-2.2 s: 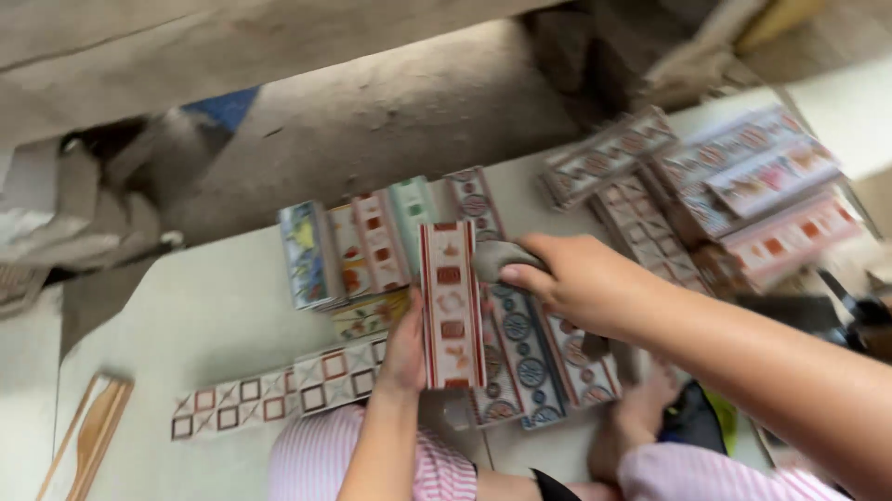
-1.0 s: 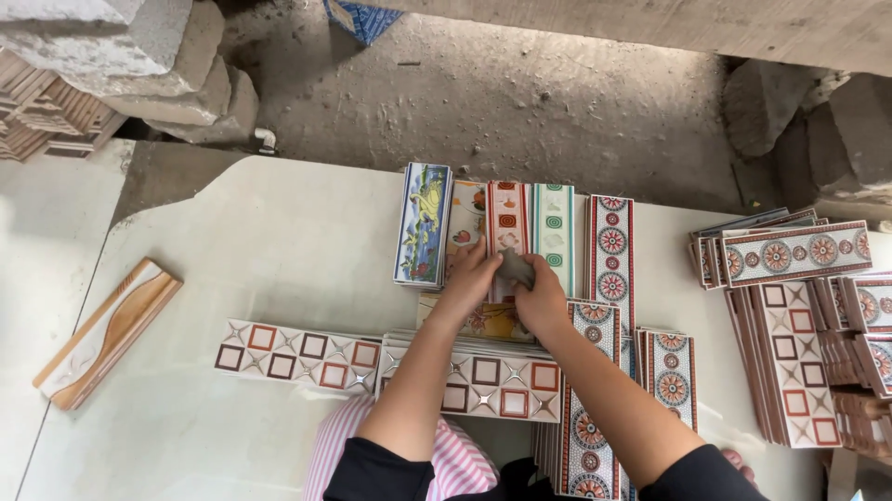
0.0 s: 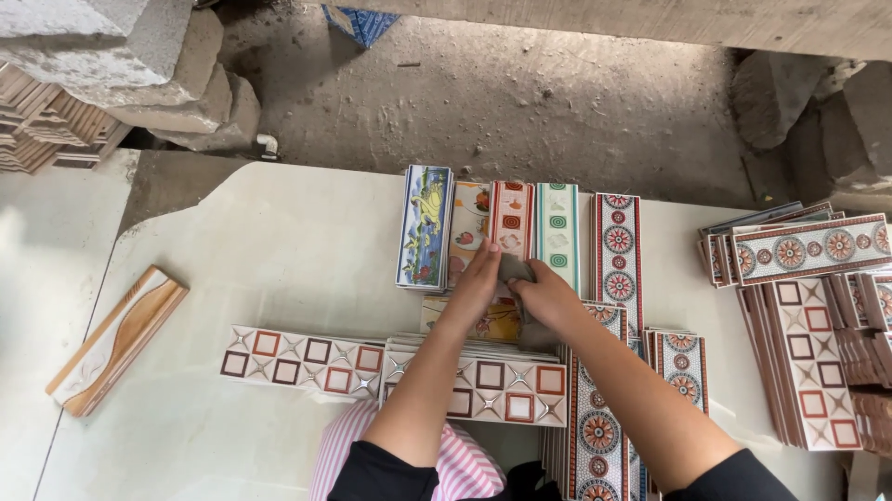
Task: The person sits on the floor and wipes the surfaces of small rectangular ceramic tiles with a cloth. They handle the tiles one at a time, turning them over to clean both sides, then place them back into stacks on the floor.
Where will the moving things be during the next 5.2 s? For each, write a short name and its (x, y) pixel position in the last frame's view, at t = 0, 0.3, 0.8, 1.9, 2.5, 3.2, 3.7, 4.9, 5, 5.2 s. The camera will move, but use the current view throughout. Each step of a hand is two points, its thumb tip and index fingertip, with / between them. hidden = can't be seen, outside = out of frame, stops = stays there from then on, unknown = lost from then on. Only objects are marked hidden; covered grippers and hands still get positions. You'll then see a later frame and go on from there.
grey wiping cloth: (516, 271) (513, 268) (518, 265) (514, 271) (515, 272) (512, 271) (698, 290) (878, 430) (864, 431) outside
left hand: (499, 240)/(487, 238) (495, 241)/(485, 238) (497, 240)/(487, 236) (491, 235)/(461, 257) (487, 235)/(456, 262) (506, 228)/(497, 239) (534, 292)/(527, 248) outside/(772, 493) outside/(772, 499) outside/(755, 493)
right hand: (509, 282)/(524, 263) (504, 276)/(522, 260) (509, 273)/(525, 260) (508, 280)/(532, 265) (510, 283)/(529, 266) (501, 280)/(517, 264) (723, 277)/(734, 246) outside outside outside

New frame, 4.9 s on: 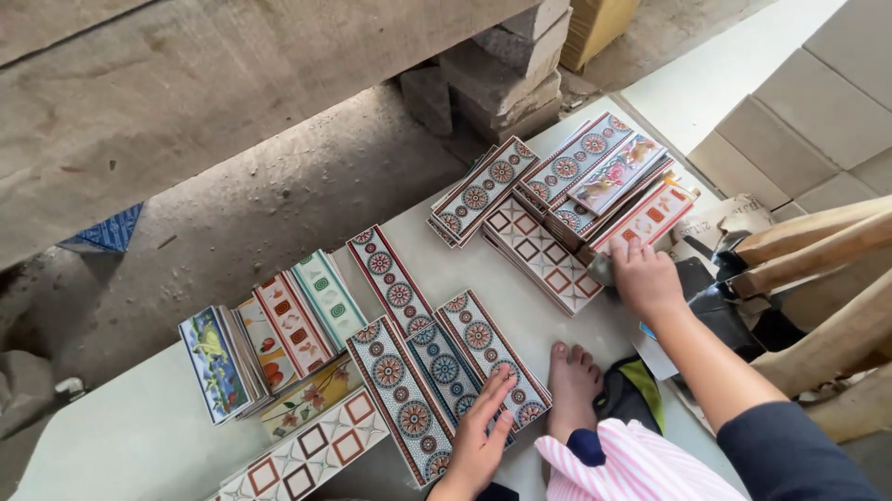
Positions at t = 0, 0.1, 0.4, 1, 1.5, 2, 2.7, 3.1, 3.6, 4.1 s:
grey wiping cloth: (602, 270) (584, 280) (549, 285) outside (439, 338) (431, 406) (424, 441) (416, 335) (399, 314) (418, 408)
red-bordered tile with spirals and leaves: (644, 220) (630, 237) (589, 252) (400, 377) (388, 393) (413, 396) (428, 398) (404, 419) (404, 407) (407, 386)
left hand: (511, 409)/(515, 376) (511, 410)/(519, 379) (502, 403)/(516, 382) (384, 392)/(445, 373) (368, 414)/(426, 363) (378, 425)/(423, 365) outside/(445, 372) (419, 475)/(437, 373) (365, 408)/(450, 382) (364, 396)/(454, 388)
right hand: (622, 266)/(613, 243) (603, 273)/(599, 252) (566, 269)/(567, 260) (460, 485)/(408, 452) (438, 354)/(437, 317) (479, 440)/(440, 427) (455, 459)/(435, 445) (423, 343)/(431, 326) (414, 343)/(393, 312) (447, 436)/(413, 416)

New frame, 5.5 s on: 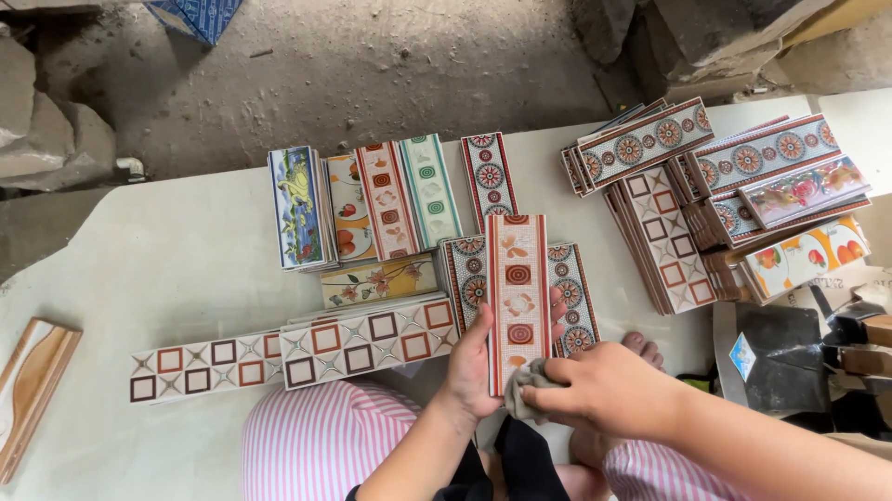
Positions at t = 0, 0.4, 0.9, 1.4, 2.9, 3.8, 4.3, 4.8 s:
grey wiping cloth: (527, 390) (563, 310) (583, 253) (535, 399) (586, 272) (559, 354) (607, 249) (629, 239)
red-bordered tile with spirals and leaves: (519, 305) (542, 321) (539, 322) (531, 313) (565, 345) (570, 347) (562, 339) (557, 337)
left hand: (489, 303)/(544, 288) (507, 319)/(561, 308) (506, 319)/(568, 303) (497, 312)/(557, 299) (534, 337)/(587, 326) (528, 354)/(579, 320) (532, 336)/(579, 327) (520, 333)/(582, 325)
right hand: (542, 408)/(529, 396) (588, 312)/(573, 312) (591, 268)/(592, 252) (555, 408)/(537, 403) (592, 287)/(616, 279) (565, 354)/(580, 354) (603, 265)/(604, 232) (635, 248)/(625, 223)

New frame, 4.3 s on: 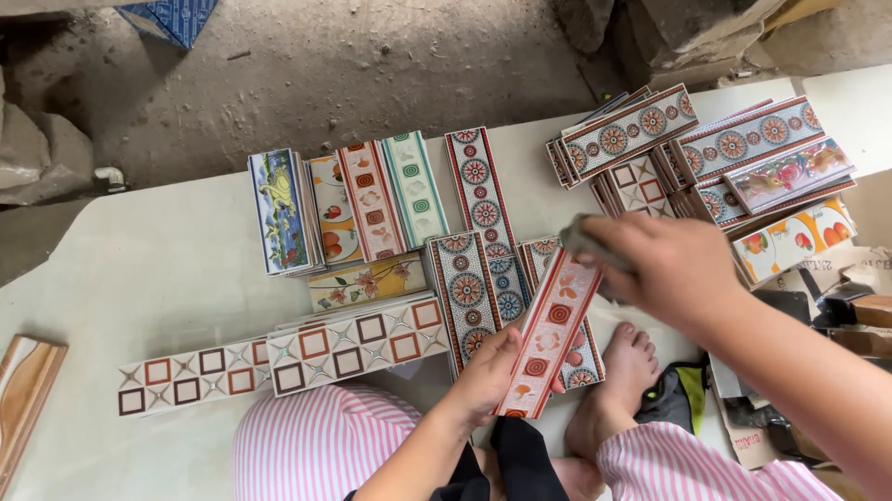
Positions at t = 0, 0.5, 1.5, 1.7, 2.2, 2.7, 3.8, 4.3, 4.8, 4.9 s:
grey wiping cloth: (591, 242) (613, 230) (505, 391) (520, 337) (507, 405) (539, 389) (535, 281) (558, 266) (512, 383) (510, 367)
red-bordered tile with spirals and leaves: (549, 334) (545, 332) (520, 317) (526, 314) (508, 310) (507, 307) (525, 317) (541, 332) (512, 303) (493, 287)
left hand: (519, 333)/(566, 321) (507, 330)/(570, 319) (480, 310)/(543, 306) (489, 309)/(538, 314) (478, 308)/(529, 290) (471, 308)/(542, 297) (490, 314)/(544, 306) (506, 323)/(563, 314) (477, 300)/(538, 290) (461, 287)/(513, 268)
right hand: (588, 258)/(588, 225) (620, 240)/(609, 215) (527, 410)/(499, 392) (543, 350)/(517, 335) (530, 421)/(494, 409) (559, 406)/(531, 394) (558, 304)/(538, 274) (569, 293)/(554, 265) (532, 396)/(500, 380) (535, 383)/(501, 367)

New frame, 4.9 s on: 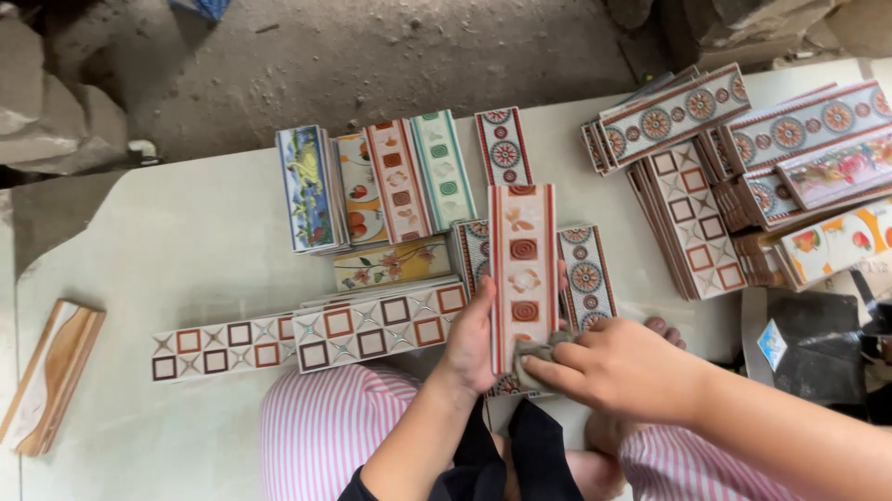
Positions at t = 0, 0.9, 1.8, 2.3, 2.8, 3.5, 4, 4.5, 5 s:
grey wiping cloth: (538, 362) (472, 284) (473, 308) (477, 308) (775, 277) (763, 311) (788, 320) (599, 310) (557, 344)
red-bordered tile with spirals and leaves: (524, 278) (388, 187) (398, 184) stops
orange and white fruit tile: (843, 242) (843, 242) (843, 242) (843, 242) (843, 242) (826, 265) (768, 270) (517, 297) (535, 309)
left hand: (492, 278)/(546, 260) (402, 219)/(358, 184) (429, 243)/(396, 184) (436, 244)/(397, 178) (568, 310)/(565, 255) (618, 382)/(634, 347) (586, 330)/(610, 308) (486, 273)/(548, 266) (503, 284)/(568, 292)
right hand: (564, 380)/(528, 362) (477, 295)/(466, 267) (483, 315)/(471, 286) (486, 313)/(469, 289) (802, 268)/(794, 262) (761, 326)/(767, 312) (852, 336)/(816, 305) (638, 345)/(603, 305) (551, 392)/(526, 371)

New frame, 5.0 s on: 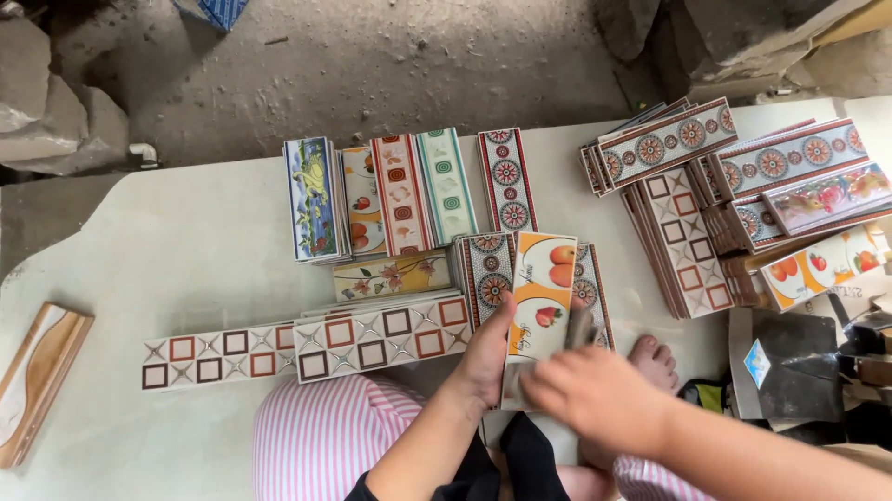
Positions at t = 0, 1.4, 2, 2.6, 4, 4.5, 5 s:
grey wiping cloth: (557, 355) hidden hidden (611, 273) hidden (602, 348) (599, 327)
orange and white fruit tile: (538, 320) (573, 362) (578, 362) (553, 337) (567, 345) (551, 331) (548, 331)
left hand: (508, 295)/(570, 304) (531, 316)/(590, 353) (543, 323)/(590, 356) (517, 303)/(594, 312) (511, 311)/(580, 318) (519, 300)/(582, 311) (511, 302)/(571, 307)
right hand: (551, 402)/(527, 381) (584, 375)/(572, 336) (578, 345)/(584, 333) (601, 278)/(636, 277) (578, 314)/(571, 312) (543, 410)/(540, 413) (552, 388)/(535, 380)

